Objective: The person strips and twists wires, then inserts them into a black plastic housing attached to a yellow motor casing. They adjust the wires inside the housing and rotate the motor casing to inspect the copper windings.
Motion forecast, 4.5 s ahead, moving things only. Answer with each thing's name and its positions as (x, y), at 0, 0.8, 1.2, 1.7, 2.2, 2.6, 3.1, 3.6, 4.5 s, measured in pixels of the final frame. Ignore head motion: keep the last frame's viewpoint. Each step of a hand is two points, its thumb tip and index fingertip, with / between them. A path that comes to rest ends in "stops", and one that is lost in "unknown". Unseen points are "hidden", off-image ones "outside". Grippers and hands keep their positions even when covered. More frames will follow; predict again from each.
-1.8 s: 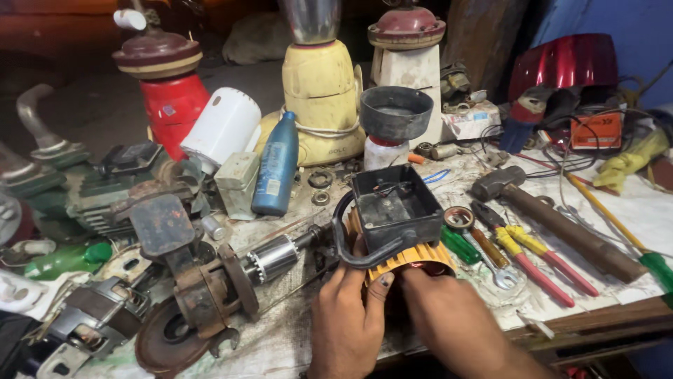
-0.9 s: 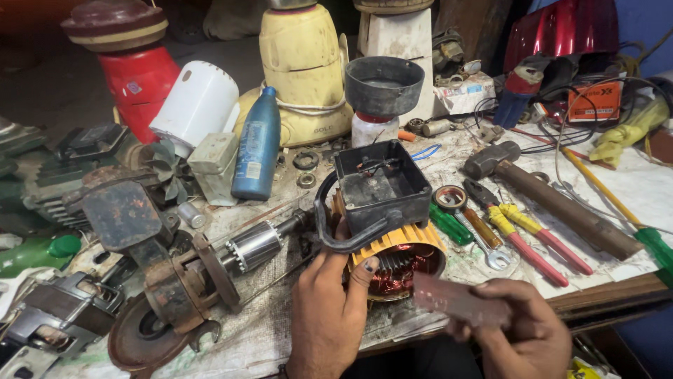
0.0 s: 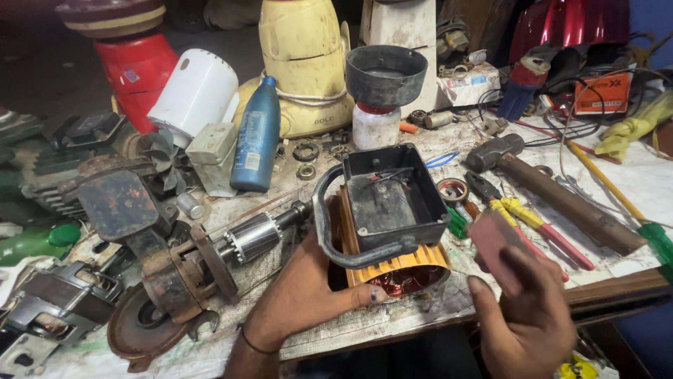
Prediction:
yellow motor casing with black terminal box and handle: (391, 223) (392, 220) (376, 232) (381, 224) (386, 221) (383, 220) (372, 218) (380, 218) (396, 223)
reddish-brown sandpaper piece: (498, 251) (462, 227) (449, 230) (455, 219) (478, 293) (427, 276) (462, 237) (495, 201) hidden
left hand: (383, 298)/(369, 231) (370, 279)/(350, 185) (356, 270)/(331, 191) (361, 262)/(334, 184) (378, 257)/(342, 175) (368, 252)/(334, 177) (352, 249)/(327, 178) (353, 248)/(322, 183) (385, 274)/(338, 192)
right hand: (470, 284)/(506, 251) (423, 259)/(462, 201) (414, 273)/(452, 216) (437, 268)/(468, 211) (509, 343)/(489, 297) (446, 312)/(433, 272) (392, 211)/(398, 176) (466, 149)/(481, 146) (426, 318)/(414, 271)

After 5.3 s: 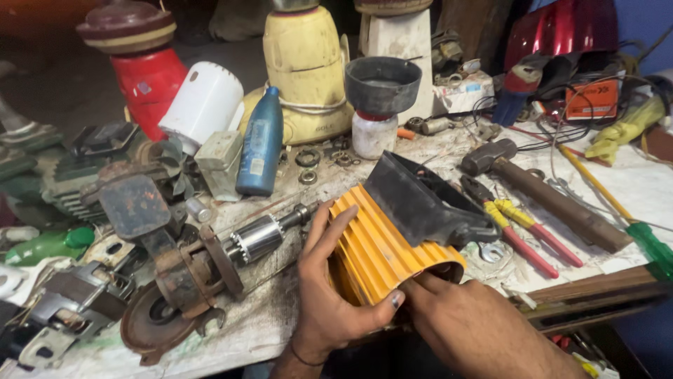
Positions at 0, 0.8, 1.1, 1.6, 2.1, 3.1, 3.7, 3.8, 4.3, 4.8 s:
yellow motor casing with black terminal box and handle: (405, 232) (381, 224) (395, 232) (394, 233) (398, 229) (401, 231) stops
left hand: (396, 294)/(356, 207) (373, 280)/(334, 204) (389, 296)/(350, 214) (391, 295)/(351, 214) (399, 291)/(359, 213) (404, 295)/(360, 217) (403, 289)/(359, 213) (404, 293)/(360, 217) (406, 294)/(359, 218) (409, 292)/(362, 214)
right hand: (429, 323)/(422, 298) (414, 312)/(401, 285) (432, 319)/(412, 284) (427, 321)/(413, 291) (432, 311)/(417, 286) (438, 308)/(424, 289) (433, 306)/(427, 295) (429, 308)/(425, 304) (430, 310)/(430, 302) (434, 300)/(429, 289)

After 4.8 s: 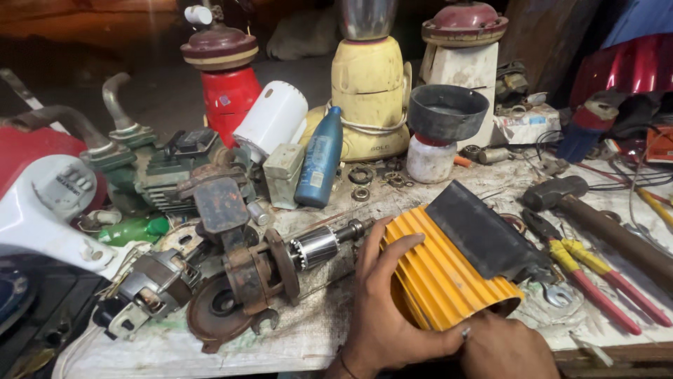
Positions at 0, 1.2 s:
left hand: (458, 326)/(415, 237) (459, 325)/(404, 222)
right hand: (475, 339)/(469, 327) (491, 338)/(492, 318)

